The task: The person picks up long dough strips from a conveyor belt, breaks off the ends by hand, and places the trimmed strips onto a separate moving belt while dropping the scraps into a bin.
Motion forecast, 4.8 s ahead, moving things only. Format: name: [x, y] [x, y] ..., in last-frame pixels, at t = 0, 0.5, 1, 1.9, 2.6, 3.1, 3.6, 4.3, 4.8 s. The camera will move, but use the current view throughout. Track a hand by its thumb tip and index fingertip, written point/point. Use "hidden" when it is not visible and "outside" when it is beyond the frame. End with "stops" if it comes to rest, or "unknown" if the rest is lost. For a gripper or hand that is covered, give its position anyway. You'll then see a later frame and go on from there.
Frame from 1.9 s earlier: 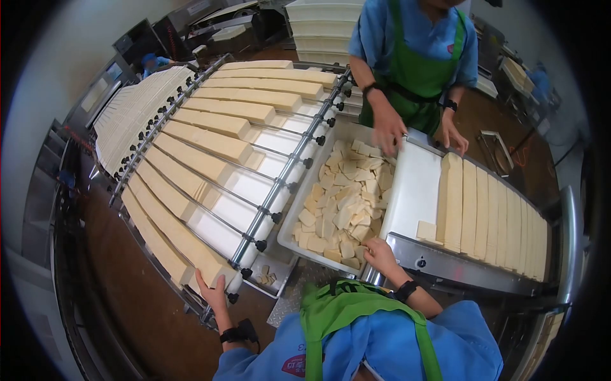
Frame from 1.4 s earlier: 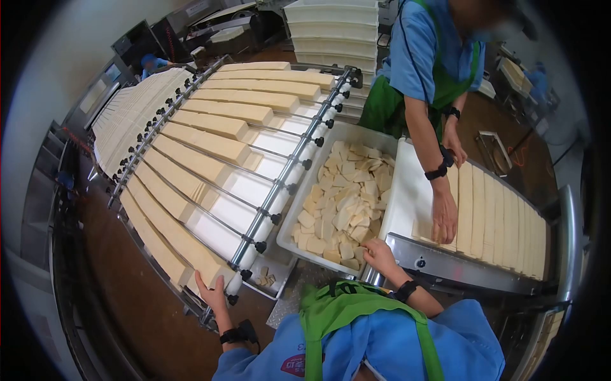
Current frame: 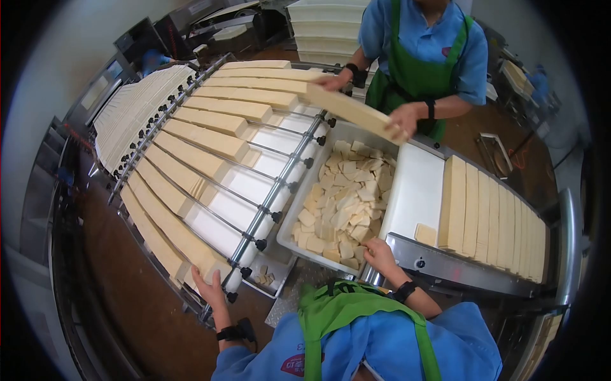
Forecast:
long pale dough strip: [195, 251] [191, 244] [192, 244] [192, 240] [188, 239] [193, 236] stops
long pale dough strip: [458, 205] [458, 205] [458, 205] [458, 205] [458, 205] [467, 204] [472, 200] [469, 202] [436, 192]
left hand: [217, 272]/[193, 265] [228, 271]/[229, 261] [230, 268]/[221, 255] [224, 264]/[211, 251] [218, 263]/[208, 248] [324, 225]/[328, 204] [467, 185]/[471, 169] [459, 172]/[457, 162] [394, 168]/[387, 157]
right hand: [366, 251]/[365, 245] [365, 250]/[364, 244] [366, 250]/[366, 245] [368, 250]/[368, 248] [409, 252]/[408, 244] [448, 240]/[458, 242] [444, 240]/[458, 238] [442, 240]/[458, 235] [439, 238]/[452, 219]

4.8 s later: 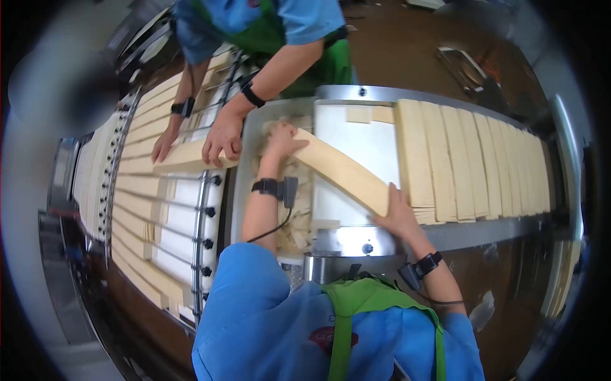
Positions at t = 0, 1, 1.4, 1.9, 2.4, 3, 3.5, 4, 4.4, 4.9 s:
long pale dough strip: [341, 171] [164, 273] [150, 265] stops
long pale dough strip: [414, 155] [414, 155] [414, 155] [405, 157] [402, 158] [291, 183] [169, 249] [159, 244] stops
long pale dough strip: [457, 162] [457, 162] [457, 162] [457, 162] [457, 162] [457, 162] [457, 162] [457, 162] [457, 162] [424, 159]
small dough scrap: hidden [187, 284] [199, 257] hidden hidden hidden hidden hidden hidden hidden
small dough scrap: hidden hidden hidden hidden hidden hidden hidden [185, 254] [220, 213] hidden
left hand: [304, 144]/[292, 134] [150, 250]/[143, 248] [162, 249]/[155, 240] [341, 166]/[342, 147] [393, 119]/[390, 105] [249, 177]/[238, 176] [148, 227]/[151, 227] [142, 232]/[138, 229] [149, 216]/[144, 209] [320, 162]/[320, 143]
right hand: [376, 216]/[393, 186] [184, 278]/[176, 267] [202, 255]/[196, 236] [402, 216]/[417, 209] [398, 211]/[414, 200] [339, 203]/[345, 168] [185, 255]/[179, 237] [188, 249]/[180, 234] [219, 231]/[219, 208] [416, 212]/[440, 209]

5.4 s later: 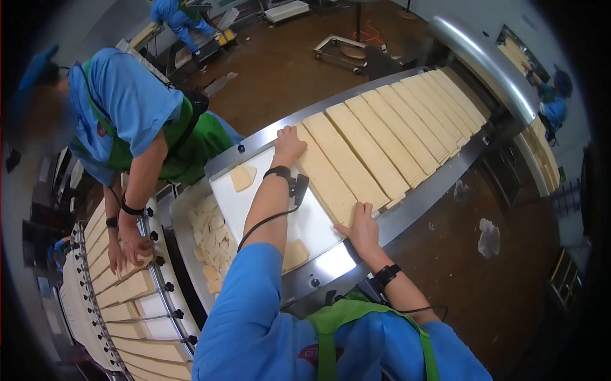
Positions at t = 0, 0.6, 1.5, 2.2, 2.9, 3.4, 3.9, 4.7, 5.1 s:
long pale dough strip: [325, 176] [264, 225] [158, 328] stops
long pale dough strip: [347, 162] [347, 162] [347, 162] [347, 162] [323, 181] [272, 222] [151, 307] [141, 312] [144, 312]
left hand: [301, 143]/[295, 130] [216, 241]/[207, 240] [135, 329]/[135, 330] [176, 290]/[169, 281] [300, 143]/[292, 130] [238, 228]/[222, 220] [128, 305]/[130, 300] [132, 305]/[129, 307] [131, 302]/[136, 306]
right hand: [339, 226]/[358, 210] [304, 238]/[296, 208] [169, 331]/[155, 320] [282, 255]/[293, 233] [334, 227]/[350, 204] [314, 237]/[315, 202] [166, 308]/[152, 290] [158, 310]/[145, 300] [157, 312]/[144, 303]

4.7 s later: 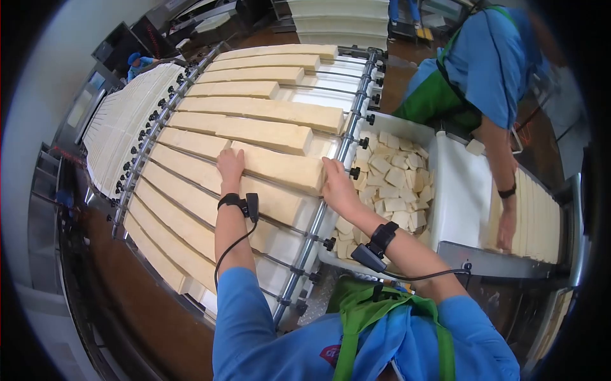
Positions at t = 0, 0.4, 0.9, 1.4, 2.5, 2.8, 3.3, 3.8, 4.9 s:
long pale dough strip: [511, 210] [511, 210] [511, 210] [511, 210] [493, 203] [489, 198] [480, 204] [439, 205] [214, 310]
left hand: [242, 152]/[230, 151] [245, 148]/[239, 157] [240, 146]/[241, 148] [244, 160]/[237, 155] [369, 131]/[364, 117] [492, 179]/[494, 164] [496, 172]/[495, 160] [430, 186]/[417, 180] [179, 282]/[172, 277]
right hand: [329, 184]/[325, 160] [332, 184]/[329, 163] [338, 188]/[332, 163] [334, 189]/[328, 164] [496, 247]/[506, 246] [495, 237]/[505, 236] [495, 240]/[507, 235] [477, 232]/[487, 207] [253, 333]/[241, 317]

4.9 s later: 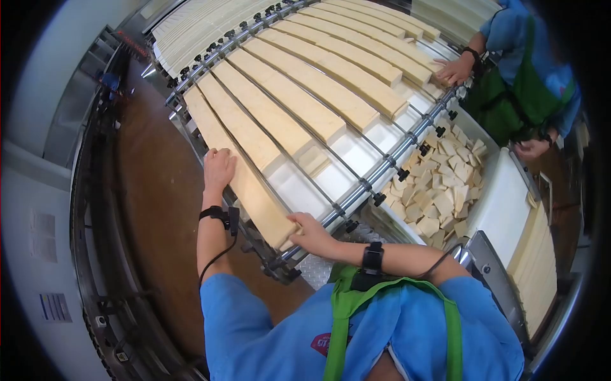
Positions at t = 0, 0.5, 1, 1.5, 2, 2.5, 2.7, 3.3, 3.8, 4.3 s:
long pale dough strip: [536, 256] [536, 256] [536, 256] [531, 241] [524, 240] [510, 224] [497, 202] [330, 226] [310, 204] [309, 205]
small dough scrap: [289, 240] [384, 206] hidden hidden hidden hidden hidden hidden hidden hidden
left hand: [234, 158]/[227, 152] [255, 142]/[246, 130] [464, 169]/[469, 159] [546, 240]/[552, 232] [537, 214]/[539, 207] [507, 196]/[506, 181] [489, 173]/[481, 163] [280, 166]/[280, 167] [288, 212]/[282, 202] [338, 244]/[298, 222]
right hand: [294, 237]/[290, 215] [394, 210]/[387, 179] [517, 273]/[519, 273] [516, 264]/[521, 271] [515, 265]/[523, 270] [512, 260]/[523, 251] [510, 240]/[524, 224] [373, 261]/[368, 248] [342, 232]/[341, 219] [354, 239]/[340, 213]

